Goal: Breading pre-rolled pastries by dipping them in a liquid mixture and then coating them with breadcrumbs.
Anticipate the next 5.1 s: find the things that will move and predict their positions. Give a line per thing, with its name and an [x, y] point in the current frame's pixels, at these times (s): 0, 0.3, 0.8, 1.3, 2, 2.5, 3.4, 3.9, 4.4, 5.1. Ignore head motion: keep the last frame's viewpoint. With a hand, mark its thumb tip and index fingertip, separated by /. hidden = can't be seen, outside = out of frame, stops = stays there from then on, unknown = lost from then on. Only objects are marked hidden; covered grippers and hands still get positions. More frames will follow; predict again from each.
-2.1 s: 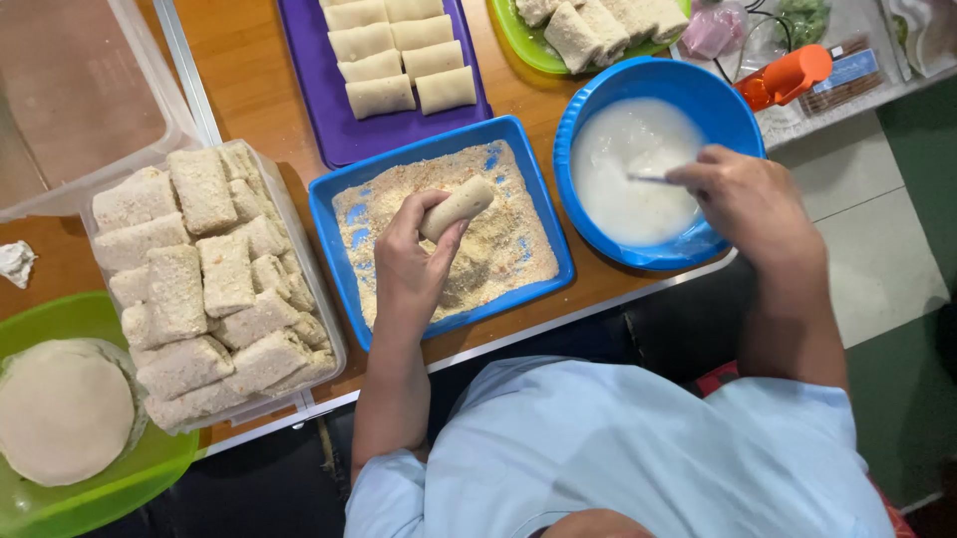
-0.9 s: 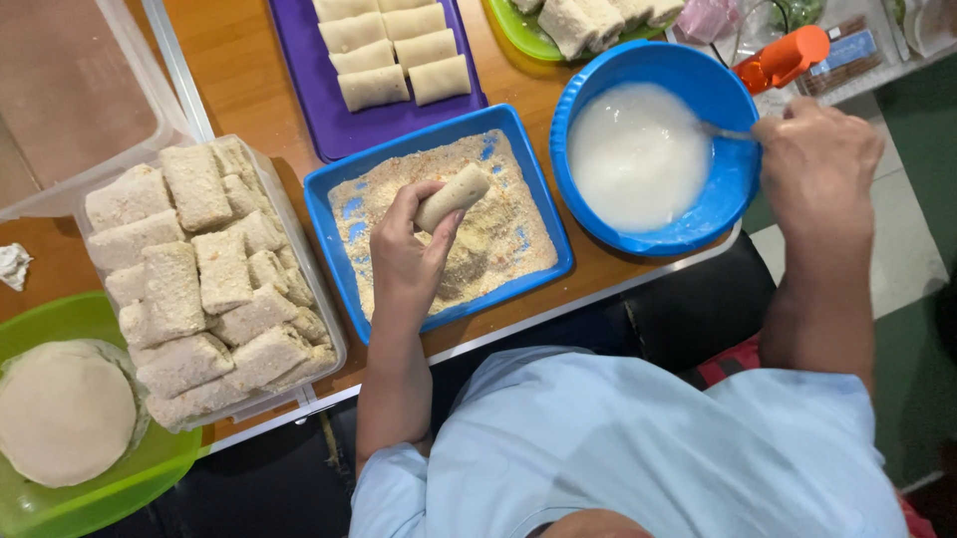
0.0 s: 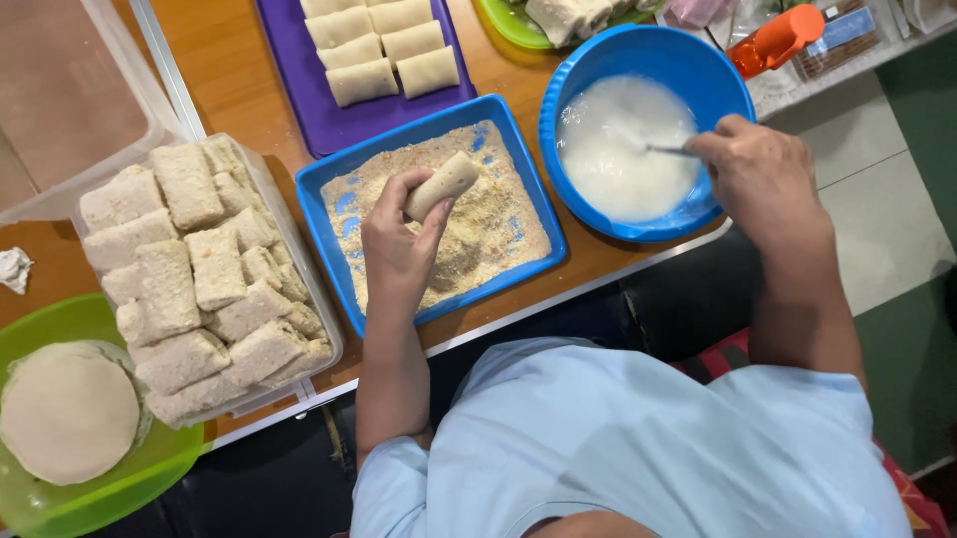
rolled pastry: [441, 185] [442, 184] [442, 182] [510, 132] [601, 155] [612, 148] [603, 135] [607, 127] [608, 125] [598, 146]
metal fork: [674, 151] [702, 160] [656, 177] [690, 116] [712, 122] [696, 123] [697, 133] [685, 137] [668, 150] [683, 140]
left hand: [450, 200]/[430, 176] [453, 199]/[433, 173] [453, 197]/[432, 172] [517, 149]/[499, 120] [585, 131]/[594, 124] [585, 119]/[588, 121] [577, 111]/[580, 108] [570, 109]/[579, 102] [566, 110]/[575, 101] [567, 115]/[573, 108]
right hand: [714, 153]/[695, 153] [760, 158]/[736, 155] [701, 181]/[675, 172] [728, 133]/[722, 132] [782, 147]/[760, 136] [754, 150]/[741, 141] [738, 151]/[728, 145] [726, 149]/[713, 146] [703, 161]/[694, 156] [720, 151]/[714, 145]

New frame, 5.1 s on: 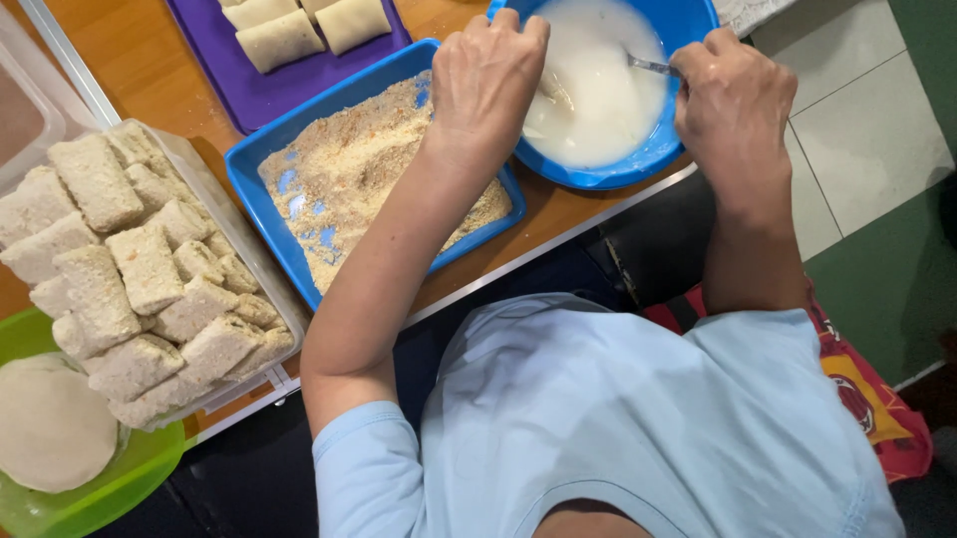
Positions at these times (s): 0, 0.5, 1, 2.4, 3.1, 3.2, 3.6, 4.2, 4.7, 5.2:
rolled pastry: [552, 87] [548, 85] [557, 97] [552, 135] [568, 148] [570, 148] [581, 149] [592, 151] stops
metal fork: [652, 66] [649, 76] [615, 108] [604, 111] [618, 125] [620, 127] [640, 129] [649, 137] [637, 96] [624, 106]
left hand: [510, 53]/[517, 43] [505, 53]/[521, 33] [523, 67]/[524, 65] [540, 99]/[536, 96] [553, 108]/[552, 113] [552, 111]/[554, 117] [552, 121]/[561, 119] [569, 152]/[580, 122] [569, 154]/[587, 137] [574, 152]/[593, 134]
right hand: [696, 75]/[689, 69] [699, 83]/[685, 79] [649, 105]/[641, 100] [639, 108]/[626, 108] [654, 122]/[639, 113] [658, 123]/[641, 113] [687, 120]/[680, 114] [696, 130]/[680, 118] [682, 92]/[680, 95] [635, 112]/[628, 98]

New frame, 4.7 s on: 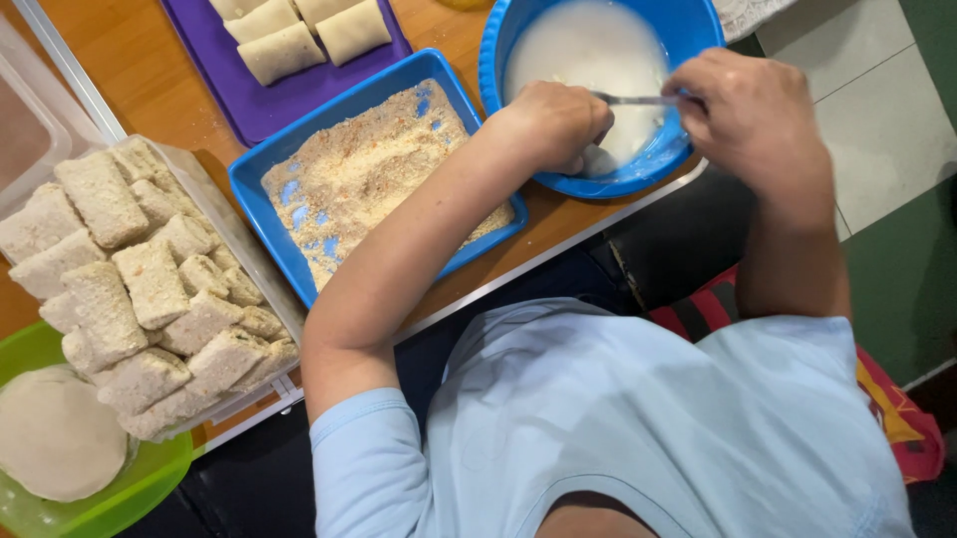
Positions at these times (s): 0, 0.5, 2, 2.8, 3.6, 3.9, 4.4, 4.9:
rolled pastry: [595, 158] [598, 155] [586, 130] [613, 87] [627, 42] stops
left hand: [570, 159]/[587, 141] [575, 156]/[594, 138] [573, 122]/[579, 110] [605, 63]/[596, 49] [612, 63]/[582, 39] [614, 57]/[586, 40] [612, 61]/[586, 36] [611, 60]/[588, 21]
right hand: [681, 96]/[679, 99] [635, 116]/[628, 103] [594, 166]/[597, 145] [622, 98]/[612, 85] [634, 57]/[634, 60] [641, 53]/[633, 52] [636, 54]/[630, 51] [619, 79]/[618, 40]

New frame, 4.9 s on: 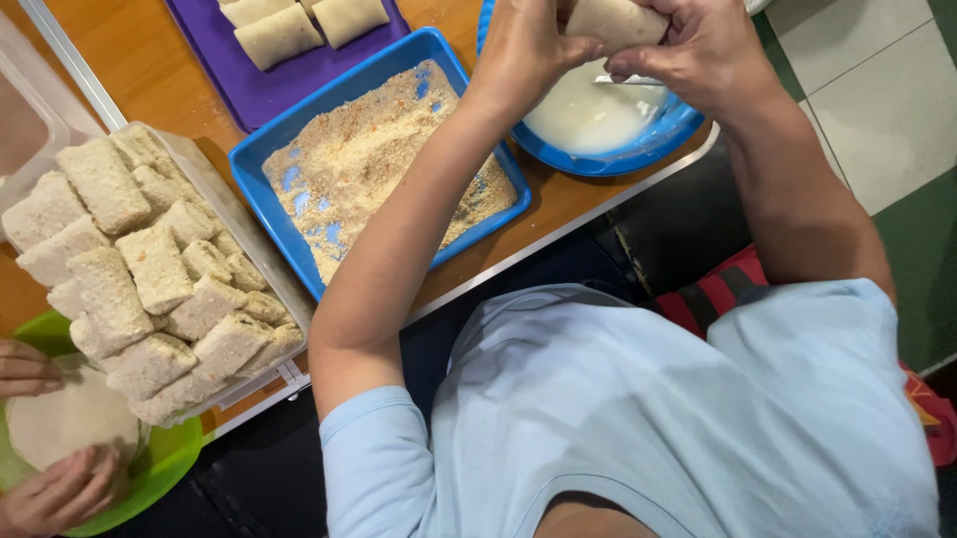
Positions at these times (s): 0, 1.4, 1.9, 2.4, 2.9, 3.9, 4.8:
rolled pastry: [616, 22] [618, 24] [618, 30] [625, 39] [365, 162] [347, 177] hidden
left hand: [603, 43]/[579, 4] [607, 44]/outside [609, 55]/[593, 3] [603, 53]/[589, 14] [350, 183]/[329, 158] [362, 248]/[334, 222] [360, 246]/[338, 199]
right hand: [611, 62]/[609, 21] [611, 64]/[614, 27] [608, 72]/[612, 38] [624, 73]/[628, 39] [374, 179]/[357, 139] [389, 228]/[362, 209] [387, 220]/[343, 190]

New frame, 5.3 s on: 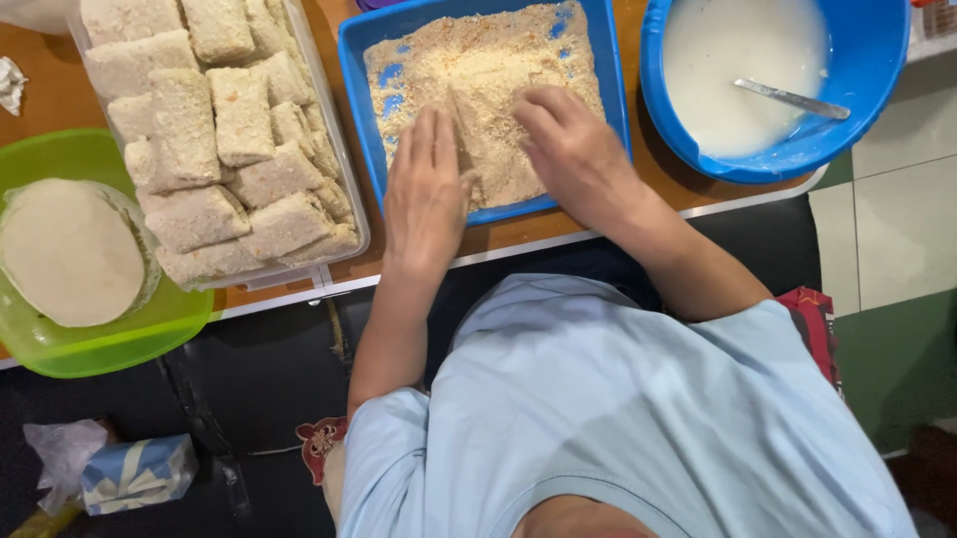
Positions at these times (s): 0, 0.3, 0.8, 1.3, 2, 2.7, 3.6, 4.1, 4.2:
left hand: [470, 181]/[442, 112] [478, 197]/[450, 147] [450, 121]/[455, 72] [481, 164]/[443, 91] [451, 169]/[451, 148] [465, 143]/[472, 83] [413, 21]/outside [440, 128]/[454, 63] [445, 135]/[453, 69]
right hand: [522, 150]/[516, 109] [503, 189]/[497, 144] [495, 96]/[484, 73] [505, 139]/[485, 92] [492, 166]/[486, 154] [512, 116]/[493, 67] outside [497, 102]/[481, 49] [495, 117]/[478, 58]

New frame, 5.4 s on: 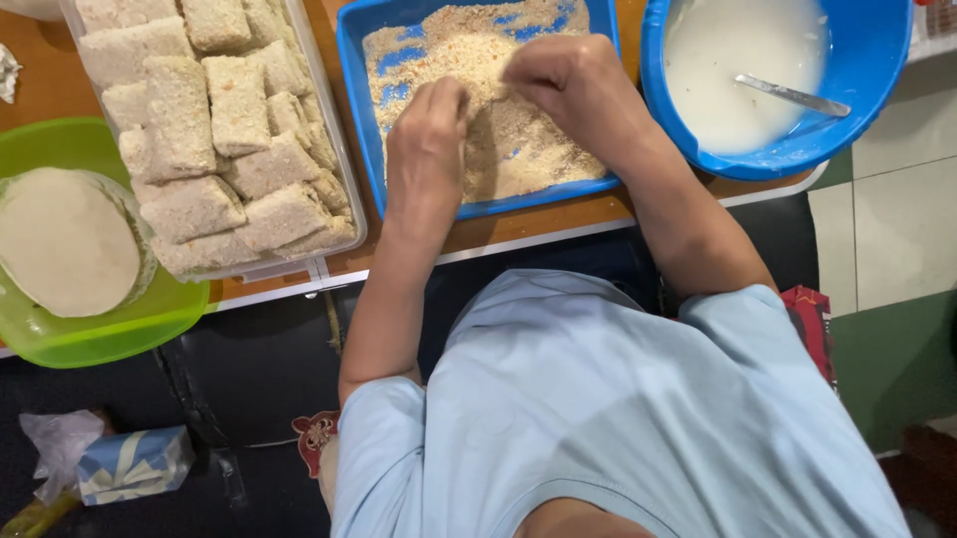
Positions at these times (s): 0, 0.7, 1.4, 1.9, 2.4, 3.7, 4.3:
left hand: [456, 109]/[459, 101] [450, 142]/[430, 79] [451, 141]/[438, 116] [445, 129]/[464, 66] [473, 193]/[439, 126] [489, 139]/[445, 55] [482, 157]/[446, 91]
right hand: [514, 81]/[509, 73] [494, 129]/[477, 94] [556, 86]/[556, 71] [507, 80]/[508, 74] [551, 151]/[564, 125] [508, 110]/[510, 22] [541, 127]/[552, 64]

